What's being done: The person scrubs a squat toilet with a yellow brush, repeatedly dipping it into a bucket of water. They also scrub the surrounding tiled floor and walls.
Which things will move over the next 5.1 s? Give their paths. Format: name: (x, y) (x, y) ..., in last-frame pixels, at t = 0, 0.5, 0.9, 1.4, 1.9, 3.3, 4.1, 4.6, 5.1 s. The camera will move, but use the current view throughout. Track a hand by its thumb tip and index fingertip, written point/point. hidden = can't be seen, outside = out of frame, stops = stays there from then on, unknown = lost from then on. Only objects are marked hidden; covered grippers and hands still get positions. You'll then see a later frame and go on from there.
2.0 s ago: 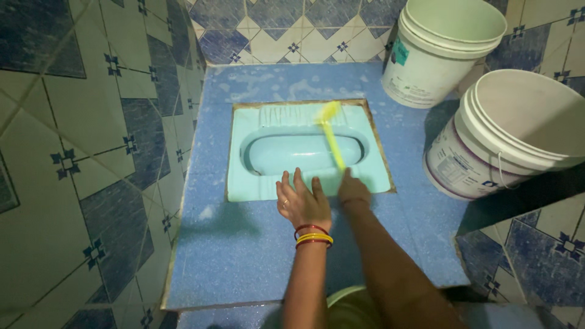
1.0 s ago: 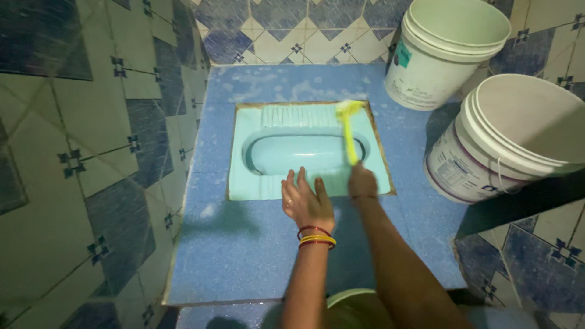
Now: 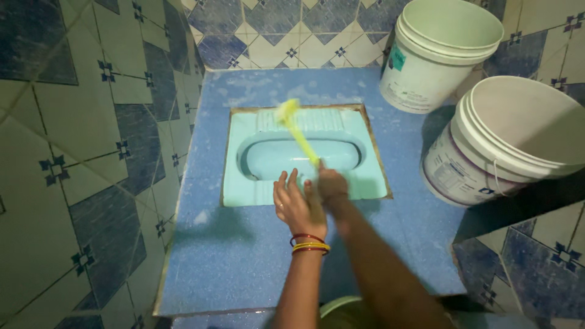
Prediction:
yellow toilet brush: (303, 141) (380, 129) (379, 122) (376, 126) (268, 145) (262, 145) (354, 143) (326, 148) (348, 153)
left hand: (310, 182)/(296, 171) (323, 184)/(310, 174) (325, 183)/(311, 172) (326, 181)/(311, 170) (284, 179)/(272, 168) (280, 177)/(273, 167) (282, 178)/(275, 167) (288, 179)/(280, 169) (316, 181)/(303, 172)
right hand: (320, 175)/(324, 160) (402, 144)/(402, 144) (407, 137)/(408, 136) (407, 140)/(402, 137) (289, 170)/(293, 164) (294, 161)/(293, 159) (354, 167)/(357, 166) (343, 182)/(346, 180) (355, 189)/(359, 183)

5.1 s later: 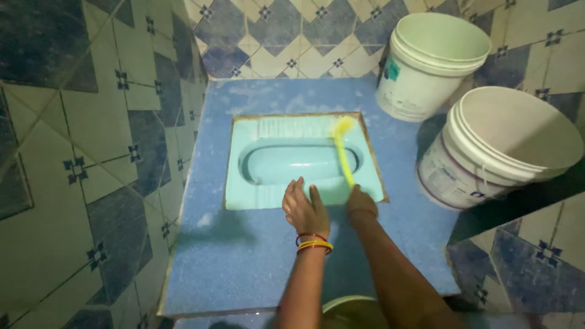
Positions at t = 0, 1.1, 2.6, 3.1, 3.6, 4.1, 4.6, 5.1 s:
yellow toilet brush: (344, 159) (366, 147) (274, 175) (265, 181) (268, 169) (273, 179) (265, 165) (282, 162)
left hand: (314, 185)/(301, 177) (314, 186)/(302, 178) (300, 181)/(288, 171) (290, 182)/(282, 173) (292, 180)/(284, 173) (288, 183)/(276, 174) stops
right hand: (351, 194)/(354, 188) (402, 164)/(399, 156) (307, 175)/(310, 172) (293, 187)/(293, 189) (276, 157)/(279, 154) (292, 190)/(293, 193) (273, 154)/(275, 151) (275, 143)/(277, 135)

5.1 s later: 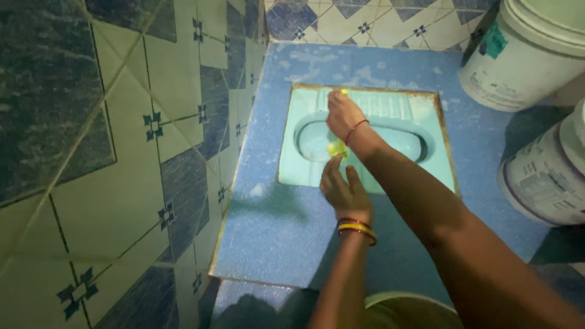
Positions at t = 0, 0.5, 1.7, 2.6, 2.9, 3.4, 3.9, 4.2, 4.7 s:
yellow toilet brush: (339, 142) (320, 158) (330, 150) (350, 152) (318, 165) (360, 147) (339, 153) (385, 167) (382, 167)
left hand: (350, 166)/(340, 156) (350, 168)/(337, 157) (354, 166)/(343, 156) (349, 168)/(339, 158) (350, 170)/(340, 160) (362, 173)/(350, 162) (364, 176)/(353, 164) stops
right hand: (335, 119)/(338, 111) (338, 165)/(338, 170) (349, 138)/(351, 141) (373, 182)/(375, 182) (341, 172)/(344, 172) (379, 152)/(380, 157) (345, 169)/(344, 173) (383, 184)/(385, 187) (392, 185)/(393, 185)

